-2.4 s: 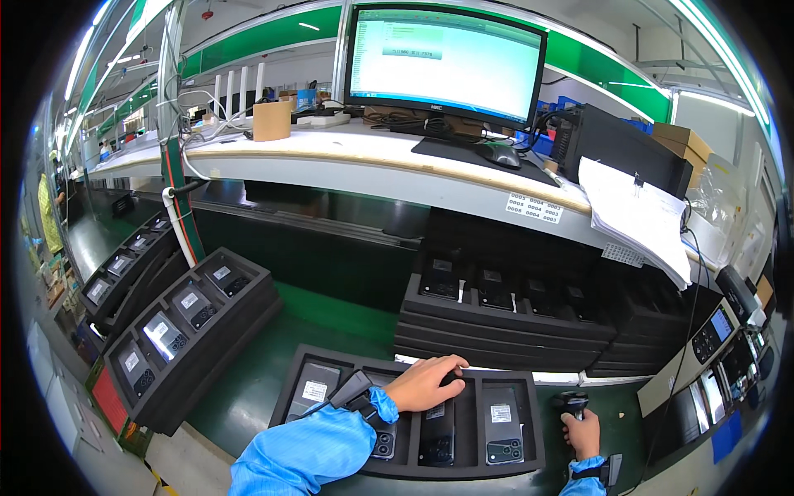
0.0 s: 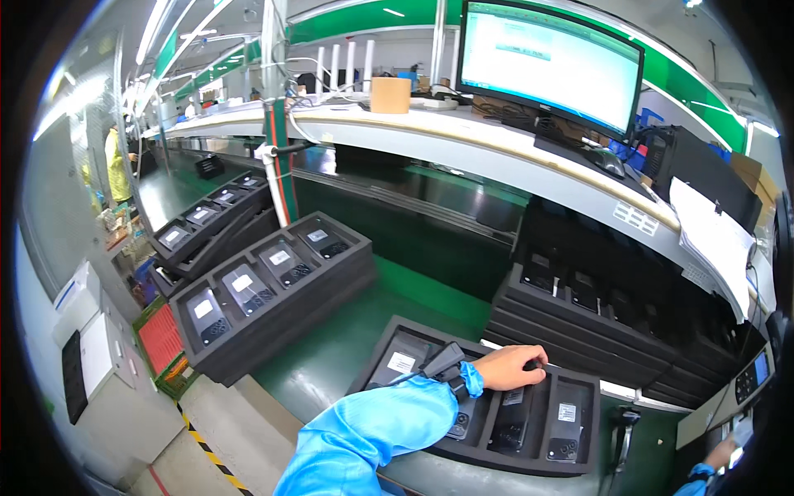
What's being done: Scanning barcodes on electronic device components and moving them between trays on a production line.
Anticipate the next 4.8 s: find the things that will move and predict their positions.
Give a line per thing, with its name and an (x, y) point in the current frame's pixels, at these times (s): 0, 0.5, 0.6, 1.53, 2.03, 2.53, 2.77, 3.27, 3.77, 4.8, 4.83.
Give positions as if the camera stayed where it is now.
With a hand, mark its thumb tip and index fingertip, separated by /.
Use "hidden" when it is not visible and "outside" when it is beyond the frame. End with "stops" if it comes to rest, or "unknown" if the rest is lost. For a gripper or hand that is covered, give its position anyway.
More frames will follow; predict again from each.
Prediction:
black handheld barcode scanner: (624, 432) (624, 432) (624, 432) (632, 416) (489, 417) (624, 431) (641, 431) (627, 424) (626, 422) (628, 412) (628, 411)
blue smartphone with sticker: (460, 413) (460, 413) (460, 413) (460, 413) (460, 413) (456, 398) stops
white printed label: hidden (560, 408) (521, 426) (534, 434) stops
left hand: (540, 376)/(542, 362) (527, 370)/(523, 363) (526, 369)/(520, 363) (511, 368)/(500, 355) (482, 364)/(487, 361) (482, 369)/(482, 368) (488, 369)/(480, 367) (479, 362)/(470, 358) unknown
right hand: (724, 437)/(725, 431) (556, 438)/(547, 444) (527, 446)/(526, 452) (622, 429)/(631, 417) (472, 432)/(470, 430) (609, 446)/(615, 434) (628, 440)/(633, 435) (618, 433)/(619, 435) (617, 430)/(617, 434) (618, 422)/(618, 427) (618, 422)/(618, 427)

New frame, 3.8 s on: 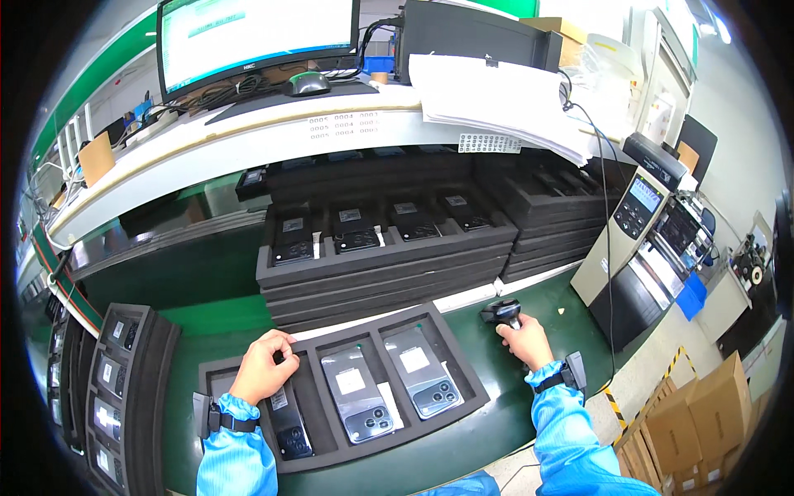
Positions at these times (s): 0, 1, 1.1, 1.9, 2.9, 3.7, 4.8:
black handheld barcode scanner: (505, 317) (501, 308) (500, 307) (509, 320) (509, 320) (509, 320) (303, 408)
blue smartphone with sticker: (286, 415) (288, 414) (288, 414) (276, 401) (277, 416) (297, 414) (310, 414)
white printed label: hidden hidden hidden (660, 253) (413, 333) (343, 426) (343, 426)
right hand: (502, 329)/(507, 330) (498, 321)/(503, 323) (498, 320)/(503, 323) (557, 281)/(585, 269) (413, 362)/(405, 368) (528, 330)/(547, 310) (305, 433)/(304, 413)

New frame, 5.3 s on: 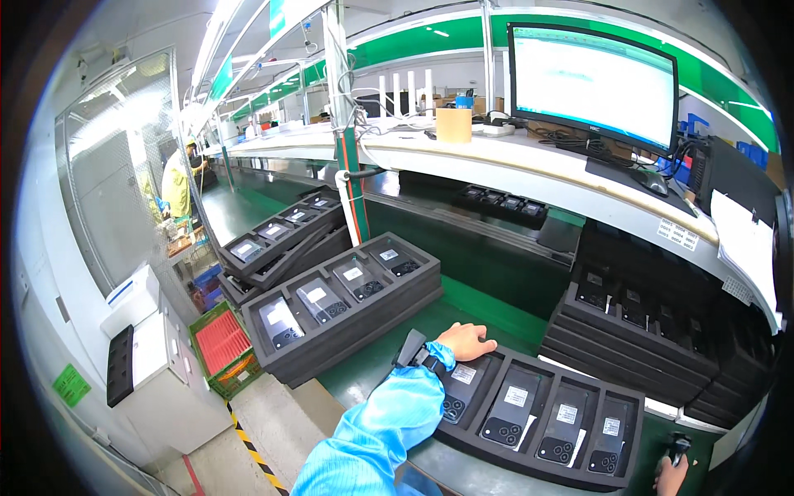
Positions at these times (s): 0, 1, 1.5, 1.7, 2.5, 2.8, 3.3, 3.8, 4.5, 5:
black handheld barcode scanner: (679, 451) (677, 442) (677, 434) (677, 434) (678, 435) (677, 436) (671, 448) stops
dark smartphone with sticker: (459, 387) (456, 391) (473, 403) (472, 405) (469, 406) (468, 406) (455, 400) stops
white printed label: hidden hidden hidden hidden hidden hidden hidden hidden (543, 396) (483, 409)
left hand: (494, 343)/(479, 340) (484, 348)/(478, 344) (499, 361)/(492, 354) (507, 370)/(500, 358) (502, 368)/(501, 355) (500, 364)/(498, 346) (493, 363)/(483, 351) (496, 365)/(486, 356) (491, 353)/(491, 352) (493, 351)/(496, 347)
right hand: (666, 456)/(670, 453) (668, 449)/(675, 444) (670, 444)/(680, 438) (669, 444)/(675, 441) (667, 446)/(669, 446) (665, 444)/(669, 443) (700, 435)/(718, 435) unknown

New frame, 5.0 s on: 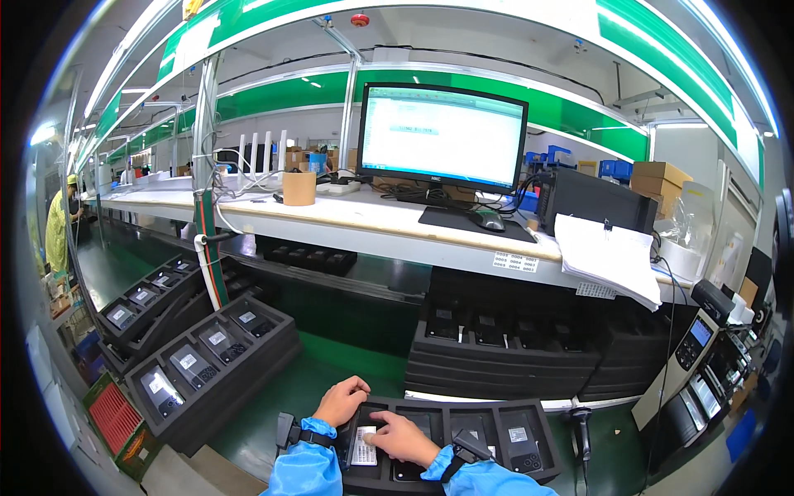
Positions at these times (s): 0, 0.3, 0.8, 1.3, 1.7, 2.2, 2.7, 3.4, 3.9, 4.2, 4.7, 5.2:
black handheld barcode scanner: (581, 430) (581, 430) (581, 430) (581, 430) hidden hidden hidden (580, 427) (547, 449) (545, 451) (583, 429) (581, 427)
black foam tray of phones: (442, 444) (442, 444) (442, 444) (447, 442) (498, 396) (519, 343) (514, 340) (511, 325) stops
dark smartphone with sticker: (469, 430) (469, 430) (469, 430) (476, 444) (524, 398) (542, 340) (538, 337) (534, 325) stops
blue smartphone with sticker: (409, 461) (409, 461) (409, 461) (415, 446) (449, 403) (491, 337) (489, 332) (491, 319) stops
dark smartphone with sticker: (344, 444) (347, 442) (352, 446) (353, 441) (366, 398) (433, 329) (433, 324) (445, 313) stops
white printed label: (492, 459) (492, 459) (492, 459) (493, 460) (536, 418) (552, 350) (551, 348) hidden hidden hidden hidden hidden
white printed label: (434, 463) (434, 463) (434, 463) (435, 464) (469, 424) (510, 346) (507, 341) hidden hidden hidden hidden hidden
white printed label: (365, 446) (367, 453) (374, 454) (383, 453) (436, 412) (486, 335) (484, 330) hidden hidden hidden hidden hidden
left hand: (362, 395)/(365, 391) (369, 400)/(364, 393) (378, 411)/(364, 397) (322, 453)/(314, 426) (313, 417)/(304, 386) (412, 340)/(402, 322) (408, 334)/(402, 322) outside/(537, 475) outside outside (523, 437)/(522, 419) (466, 434)/(470, 422)
right hand: (365, 436)/(371, 419) (366, 447)/(367, 432) (521, 447)/(524, 437) (545, 471)/(560, 464) (601, 423)/(608, 415) (578, 371)/(605, 354) (575, 374)/(589, 362) (574, 443)/(592, 427) (549, 450)/(537, 455) (541, 458)/(537, 465) (578, 438)/(581, 429) (576, 436)/(583, 424)

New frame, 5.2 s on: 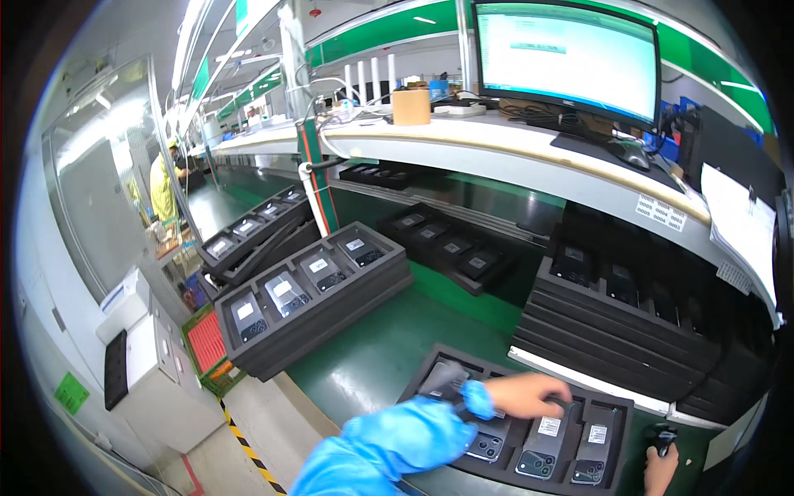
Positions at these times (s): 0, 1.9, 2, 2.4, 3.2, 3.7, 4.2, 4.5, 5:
black handheld barcode scanner: (663, 441) (661, 439) (661, 440) (662, 437) (655, 453) (655, 453) (658, 444) (641, 452) (586, 457)
black foam tray of phones: (306, 283) (287, 280) (285, 280) (293, 280) stops
left hand: (555, 414)/(565, 400) (190, 285)/(194, 282) (192, 285)/(194, 280) (415, 319)/(422, 314) (606, 418)/(608, 407) (605, 415)/(608, 402) (597, 429)/(617, 404) (558, 411)/(573, 399) (564, 417)/(581, 402)

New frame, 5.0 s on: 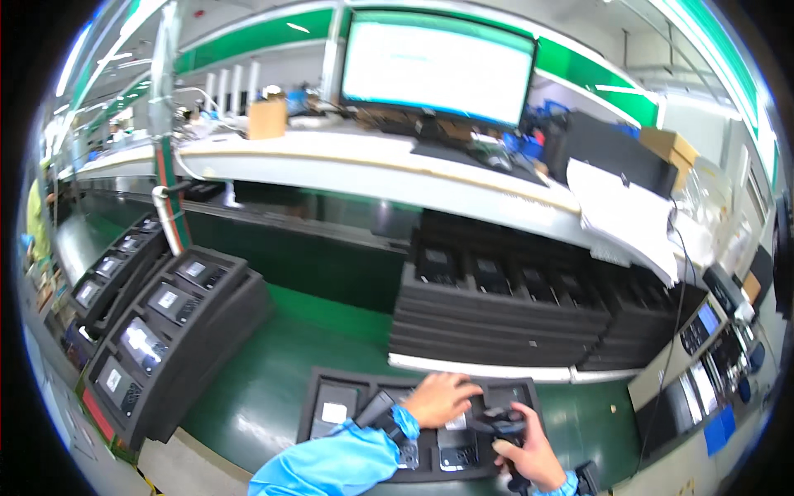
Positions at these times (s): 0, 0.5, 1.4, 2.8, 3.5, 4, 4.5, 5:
black handheld barcode scanner: (506, 436) (572, 404) (570, 400) (574, 396) (571, 398) (571, 415) stops
white printed label: hidden hidden hidden hidden hidden hidden (696, 394) (466, 440)
left hand: (467, 406)/(478, 389) (471, 408)/(471, 395) (466, 392)/(457, 387) (440, 389)/(438, 386) (456, 394)/(453, 393) (467, 387)/(461, 384) (468, 390)/(463, 389) (462, 394)/(455, 388)
right hand: (498, 446)/(512, 408) (568, 413)/(583, 390) (565, 410)/(581, 387) stops

